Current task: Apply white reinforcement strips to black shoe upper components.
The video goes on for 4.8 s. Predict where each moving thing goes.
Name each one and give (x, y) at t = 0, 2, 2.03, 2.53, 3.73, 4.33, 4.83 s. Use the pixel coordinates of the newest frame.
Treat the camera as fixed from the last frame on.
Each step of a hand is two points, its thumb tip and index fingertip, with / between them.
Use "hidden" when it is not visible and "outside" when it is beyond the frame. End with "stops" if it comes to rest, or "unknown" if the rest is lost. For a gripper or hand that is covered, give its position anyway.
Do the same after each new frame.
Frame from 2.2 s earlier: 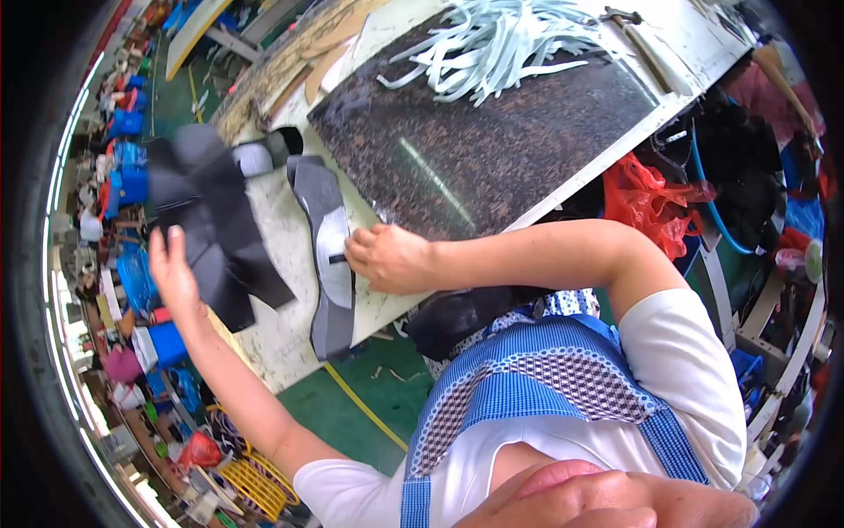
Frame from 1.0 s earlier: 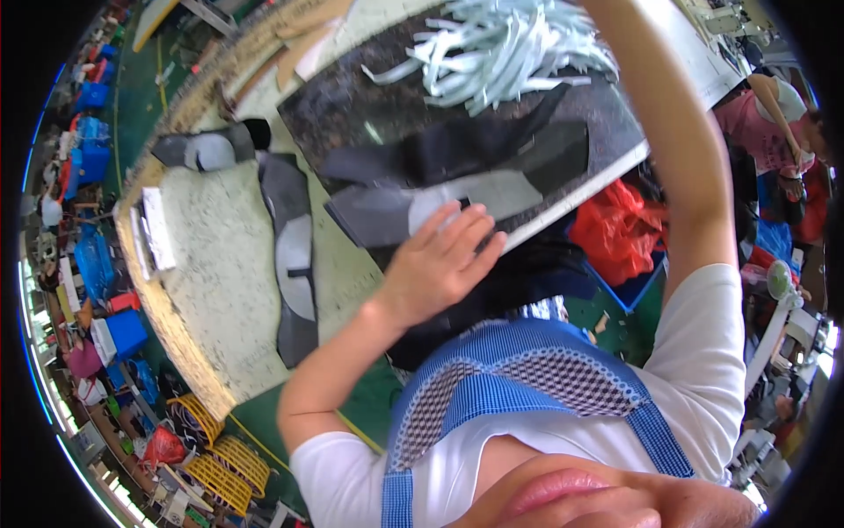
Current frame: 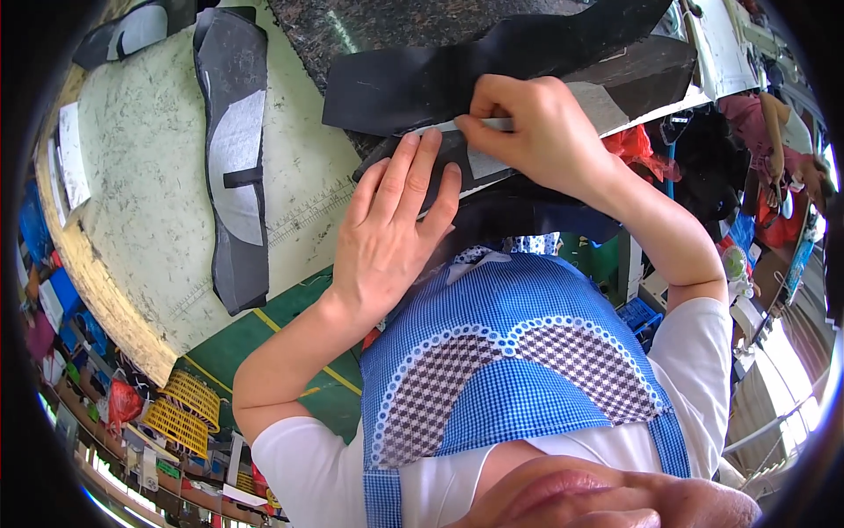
black shoe upper with grey lining: (462, 103) (471, 75) (468, 73) (494, 61) (489, 118) (568, 131) (490, 134)
white reinforcement strip: (491, 125) (445, 92) (442, 91) (434, 88) (413, 117) (390, 94) hidden
left hand: (439, 221)/(448, 167) (537, 141)/(560, 75) (537, 141)/(559, 75) (531, 144)/(559, 74) (543, 140)/(538, 135) (505, 109)/(516, 97) (373, 128)/(384, 107)
right hand: (461, 126)/(485, 117) (583, 42)/(589, 21) (565, 41)/(572, 11) (592, 14)/(594, 6) (587, 72)/(587, 75) (559, 122)/(556, 99) (526, 161)/(522, 115)

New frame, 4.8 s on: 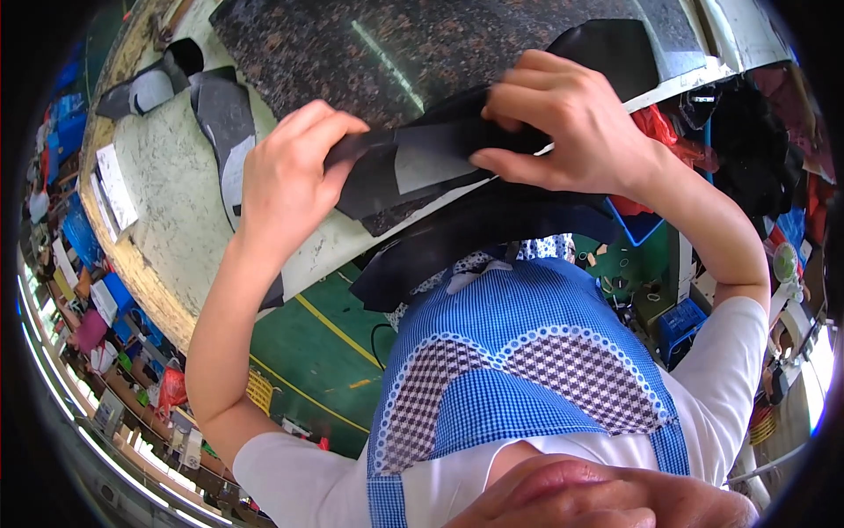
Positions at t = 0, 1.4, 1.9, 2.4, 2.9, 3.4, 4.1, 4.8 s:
black shoe upper with grey lining: (442, 148) (433, 257) (485, 240) stops
black shoe upper with grey lining: (232, 158) (211, 197) (251, 85) (413, 113) (453, 110) stops
left hand: (349, 152)/(354, 131) (190, 199)/(183, 182) (217, 58)/(216, 32) (457, 155)/(460, 140) (462, 96)/(461, 32) (500, 44)/outside unknown
right hand: (504, 166)/(492, 118) (493, 255)/(485, 228) (358, 182)/(303, 140) (530, 160)/(509, 127) outside unknown

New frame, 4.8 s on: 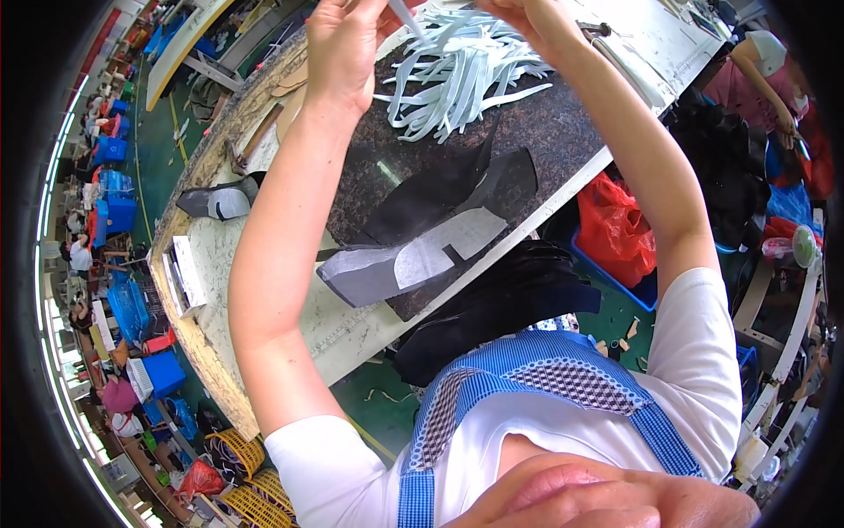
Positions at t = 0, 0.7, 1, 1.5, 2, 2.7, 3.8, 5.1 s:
black shoe upper with grey lining: (433, 231) (426, 232) (432, 243) (420, 259) (419, 251) (432, 243) (381, 248) (437, 253)
white reinforcement strip: (406, 18) (535, 157) (440, 259) (417, 280) (438, 260) (447, 226) (374, 250) hidden
left hand: outside (386, 287)/(394, 269) (453, 334)/(425, 292) (453, 340)/(428, 295) (441, 333)/(426, 295) (464, 270)/(460, 239) (485, 208)/(456, 169) (392, 262)/(392, 247)
right hand: (510, 6)/outside (546, 151)/(530, 167) (452, 252)/(459, 252) (423, 274)/(429, 271) (436, 263)/(444, 248) (470, 187)/(474, 174) (503, 211)/(483, 176) (485, 226)/(467, 217)

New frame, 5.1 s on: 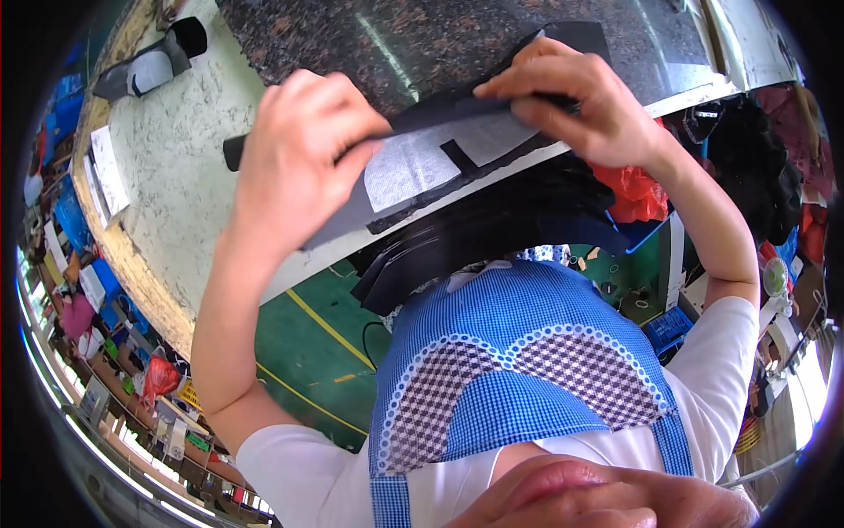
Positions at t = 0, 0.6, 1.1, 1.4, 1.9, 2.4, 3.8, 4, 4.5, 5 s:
black shoe upper with grey lining: (435, 139) (435, 142) (434, 141) (431, 134) (450, 233) (482, 238) stops
black shoe upper with grey lining: (149, 69) (149, 69) (149, 69) (149, 69) (162, 57) (152, 20) (449, 108) stops
white reinforcement strip: hidden hidden hidden hidden hidden hidden outside outside (655, 31) (741, 142)
left hand: (369, 147)/(372, 123) (354, 126)/(357, 110) (296, 182)/(340, 136) (332, 199)/(336, 146) (146, 79)/(153, 44) unknown
right hand: (522, 122)/(498, 102) (457, 136)/(424, 104) (469, 165)/(400, 144) (528, 162)/(507, 141) (512, 248)/(506, 238) (346, 161)/(265, 105) outside outside (681, 63)/(683, 63) (767, 179)/(731, 142)

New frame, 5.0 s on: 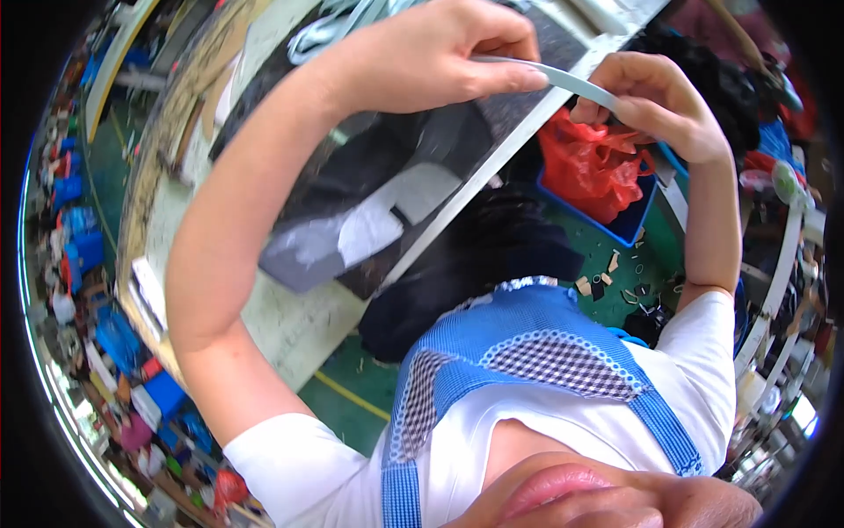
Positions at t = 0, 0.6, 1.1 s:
white reinforcement strip: (578, 86) (393, 132) (357, 244)
left hand: (538, 98)/(519, 86) (367, 278)/(353, 248) (405, 296)/(376, 258)
right hand: (618, 93)/(578, 92) (412, 140)/(407, 173) (367, 239)/(379, 235)

